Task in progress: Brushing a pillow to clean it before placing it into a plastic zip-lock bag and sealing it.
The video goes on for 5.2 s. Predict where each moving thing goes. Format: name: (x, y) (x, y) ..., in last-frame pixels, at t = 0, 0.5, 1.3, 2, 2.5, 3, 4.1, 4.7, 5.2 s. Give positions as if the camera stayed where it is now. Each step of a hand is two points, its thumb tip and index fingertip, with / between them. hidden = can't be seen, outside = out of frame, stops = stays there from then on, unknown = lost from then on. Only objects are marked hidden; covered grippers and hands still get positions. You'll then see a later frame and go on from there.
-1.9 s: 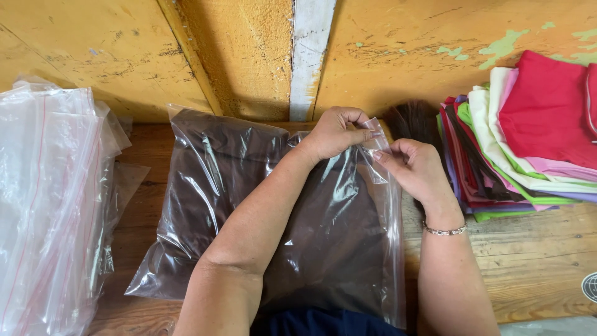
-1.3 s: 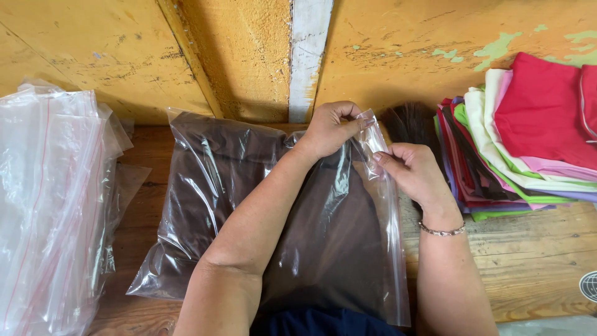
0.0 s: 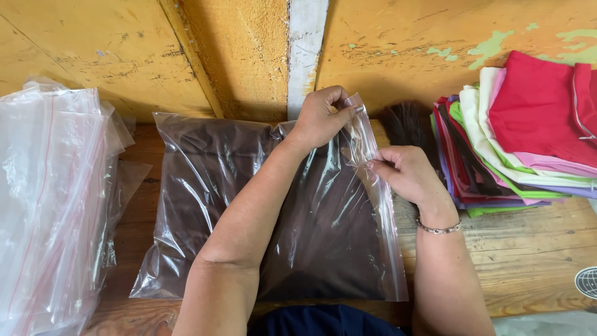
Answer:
clear zip-lock bag with brown pillow: (273, 208) (273, 207) (267, 206) (267, 203) (267, 202) (267, 203) (261, 201) stops
left hand: (353, 108)/(350, 108) (348, 104)/(346, 105) (356, 121)/(355, 100) (362, 198)/(366, 172) (363, 202)/(363, 171) (360, 200)/(360, 171) (354, 194)/(353, 170) (355, 195)/(354, 172) (357, 198)/(356, 174)
right hand: (370, 164)/(372, 173) (374, 163)/(376, 170) (377, 178)/(376, 184) (373, 187)/(369, 192) (373, 193)/(372, 197) (372, 200)/(371, 204) (378, 238)/(379, 249) (374, 221)/(373, 230) (371, 208)/(373, 211)

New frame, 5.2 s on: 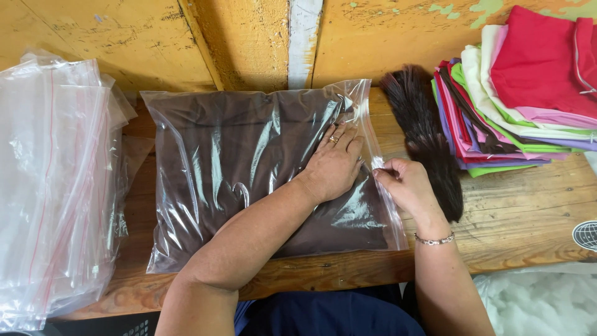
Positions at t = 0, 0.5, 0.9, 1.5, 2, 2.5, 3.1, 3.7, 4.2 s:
left hand: (362, 165)/(360, 142) (364, 165)/(362, 142) (364, 165)/(364, 142) (378, 166)/(371, 165) (363, 162)/(355, 171) (371, 160)/(366, 156) (344, 144)/(345, 140) (337, 149)/(335, 143) (337, 146)/(330, 144)
right hand: (376, 174)/(378, 177) (371, 171)/(373, 173) (375, 167)/(374, 168) (380, 183)/(379, 187) (374, 180)/(375, 188) (379, 169)/(374, 169) (379, 194)/(378, 200) (384, 199)/(383, 199) (390, 201)/(394, 183)

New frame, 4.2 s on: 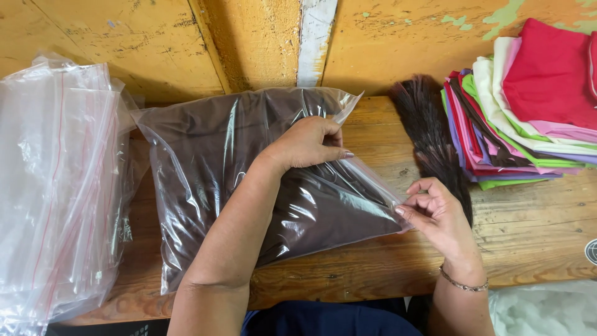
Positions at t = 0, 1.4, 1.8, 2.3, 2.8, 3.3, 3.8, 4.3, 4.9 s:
left hand: (347, 154)/(340, 152) (353, 167)/(352, 165) (351, 169)/(353, 166) (352, 169)/(354, 166) (355, 171)/(354, 169) (357, 169)/(353, 168) (357, 169)/(352, 169) (353, 165)/(353, 167) (356, 164)/(354, 165)
right hand: (399, 212)/(404, 193) (364, 179)/(365, 173) (368, 181)/(366, 178) (369, 179)/(368, 176) (372, 179)/(371, 179) (364, 178)/(365, 176) (365, 176)/(366, 175) (368, 177)/(367, 174) (370, 173)/(371, 170)

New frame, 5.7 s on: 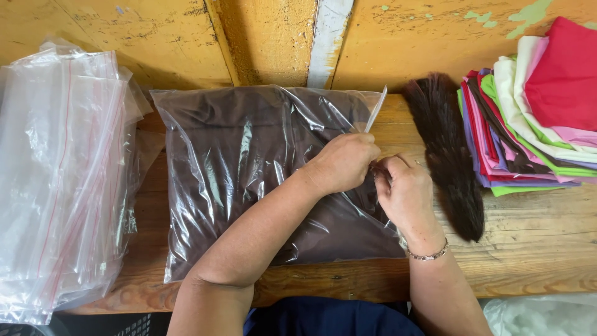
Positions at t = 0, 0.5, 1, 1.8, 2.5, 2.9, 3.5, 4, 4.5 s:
clear zip-lock bag with brown pillow: (278, 175) (262, 170) (261, 169) (255, 169) (259, 171) (263, 172) (266, 173) (269, 174) (275, 177)
left hand: (366, 162)/(363, 169) (343, 132)/(338, 132) (336, 132)/(335, 130) (327, 120)/(327, 122) (338, 131)/(338, 127) (344, 138)/(343, 136) (348, 143)/(345, 142) (354, 147)/(352, 147) (359, 152)/(356, 153)
right hand: (376, 171)/(378, 168) (385, 187)/(386, 183) (397, 194)/(398, 195) (398, 198)/(405, 201) (394, 188)/(391, 189) (389, 186)/(387, 183) (388, 185)/(388, 183) (379, 175)/(379, 170) (376, 168)/(376, 164)

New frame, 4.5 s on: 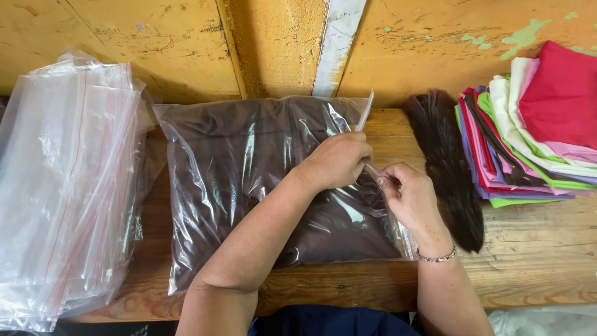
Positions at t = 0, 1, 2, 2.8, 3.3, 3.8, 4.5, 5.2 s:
clear zip-lock bag with brown pillow: (280, 186) (285, 187) (286, 189) (282, 187) (284, 188) (284, 189) (290, 190) (293, 191)
left hand: (362, 163)/(360, 164) (367, 171)/(379, 157) (364, 160)/(368, 162) (362, 156)/(372, 164) (377, 164)/(375, 169) (369, 151)/(369, 152) (379, 166)/(373, 166) (386, 165)/(373, 142)
right hand: (378, 179)/(379, 175) (376, 177)/(378, 175) (386, 195)/(392, 194) (405, 269)/(414, 275) (399, 275)/(409, 288) (409, 226)/(424, 230) (397, 162)/(396, 164) (405, 148)/(418, 154)

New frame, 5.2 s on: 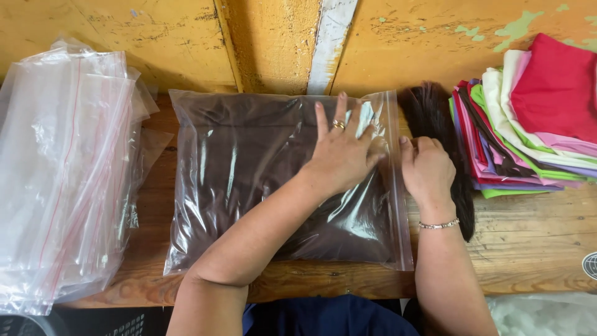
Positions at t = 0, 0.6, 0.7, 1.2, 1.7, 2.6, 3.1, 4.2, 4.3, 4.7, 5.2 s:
clear zip-lock bag with brown pillow: (288, 181) (287, 180) (287, 178) (287, 177) (286, 183) (289, 181) (289, 182) (293, 182) (294, 181) (294, 181) (294, 206)
left hand: (380, 155)/(368, 132) (347, 137)/(332, 110) (346, 138)/(331, 110) (347, 137)/(331, 109) (360, 127)/(356, 114) (370, 147)/(368, 152) (372, 145)/(370, 154) (382, 155)/(375, 132) (379, 149)/(373, 127) (320, 138)/(306, 110) (343, 141)/(326, 110)
right hand: (399, 139)/(412, 145) (357, 159)/(369, 136) (384, 142)/(393, 132) (386, 147)/(384, 151) (375, 152)/(376, 158) (373, 153)/(378, 159) (386, 149)/(387, 151) (389, 150)/(395, 153) (394, 153)/(397, 152) (390, 150)/(395, 147) (392, 163)/(408, 157)

